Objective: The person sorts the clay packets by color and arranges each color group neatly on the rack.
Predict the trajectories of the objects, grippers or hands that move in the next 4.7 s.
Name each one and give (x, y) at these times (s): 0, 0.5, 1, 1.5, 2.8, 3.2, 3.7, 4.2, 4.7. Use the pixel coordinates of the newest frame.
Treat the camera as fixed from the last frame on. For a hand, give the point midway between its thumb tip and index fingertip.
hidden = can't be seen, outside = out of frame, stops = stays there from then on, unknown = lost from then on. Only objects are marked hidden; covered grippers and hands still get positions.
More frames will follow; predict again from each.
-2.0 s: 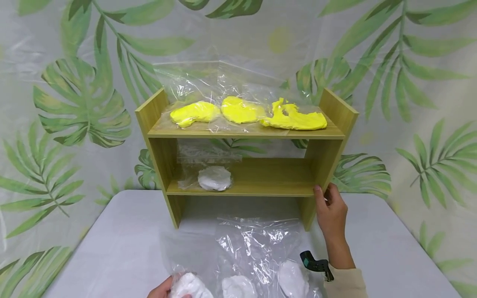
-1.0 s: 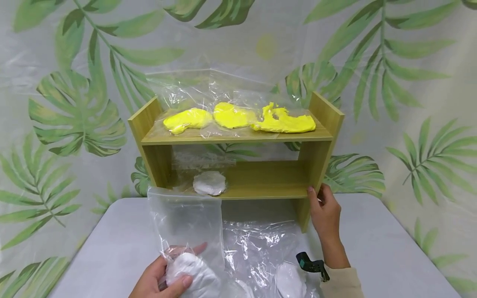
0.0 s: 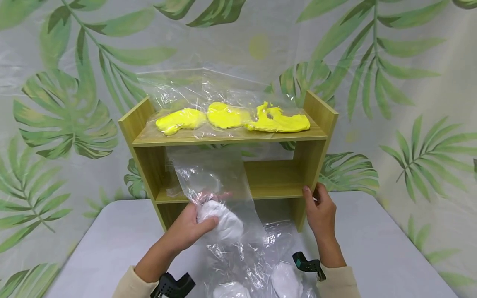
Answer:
white clay in clear bag: (221, 221) (231, 194) (238, 178) (232, 180) (229, 185) stops
left hand: (226, 206) (234, 184) (239, 174) (229, 163) (219, 170) (220, 174) (219, 173) (216, 172) (210, 185)

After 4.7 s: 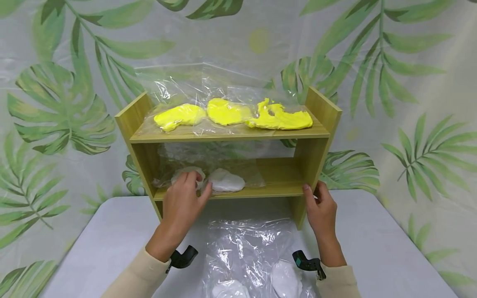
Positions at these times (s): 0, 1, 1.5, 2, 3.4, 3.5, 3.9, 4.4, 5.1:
left hand: (210, 183) (208, 224) (208, 246) (210, 265) (214, 289) (214, 290) (217, 284) stops

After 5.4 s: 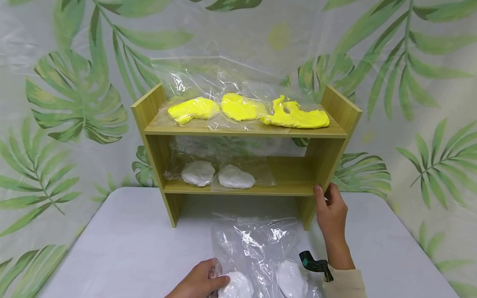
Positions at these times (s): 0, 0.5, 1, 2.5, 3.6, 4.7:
white clay in clear bag: (236, 285) (234, 279) (236, 278) (246, 285) (263, 250) (282, 192)
left hand: (230, 275) (231, 270) (234, 270) (245, 270) (261, 237) (276, 188)

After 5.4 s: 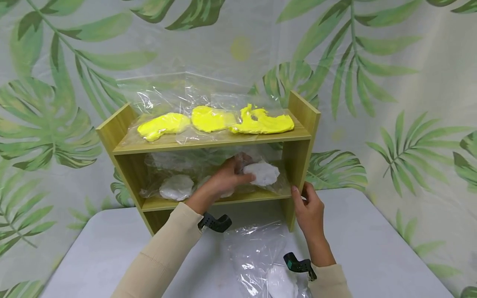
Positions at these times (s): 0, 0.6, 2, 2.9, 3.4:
white clay in clear bag: (261, 174) (253, 175) (250, 180) stops
left hand: (257, 169) (247, 169) (238, 172) (223, 181) (216, 203)

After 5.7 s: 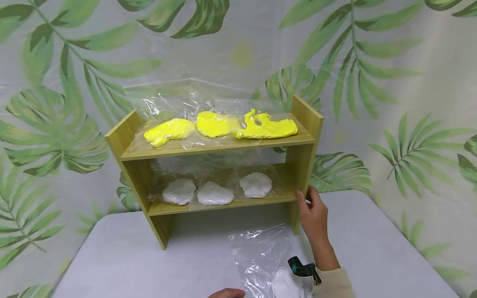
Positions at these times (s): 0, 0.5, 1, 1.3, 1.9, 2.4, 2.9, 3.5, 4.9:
white clay in clear bag: (287, 284) (287, 284) (289, 285) (285, 286) (276, 287) (273, 288) (265, 287) stops

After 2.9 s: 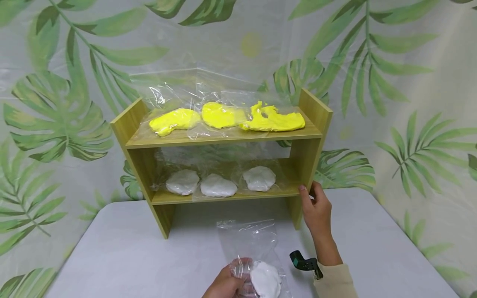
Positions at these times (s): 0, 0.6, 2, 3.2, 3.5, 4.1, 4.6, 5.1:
white clay in clear bag: (265, 280) (266, 280) (267, 279) (266, 278) (266, 271) (257, 233) (262, 204) (264, 183)
left hand: (254, 273) (257, 273) (257, 266) (256, 265) (254, 254) (247, 218) (249, 190) (252, 171)

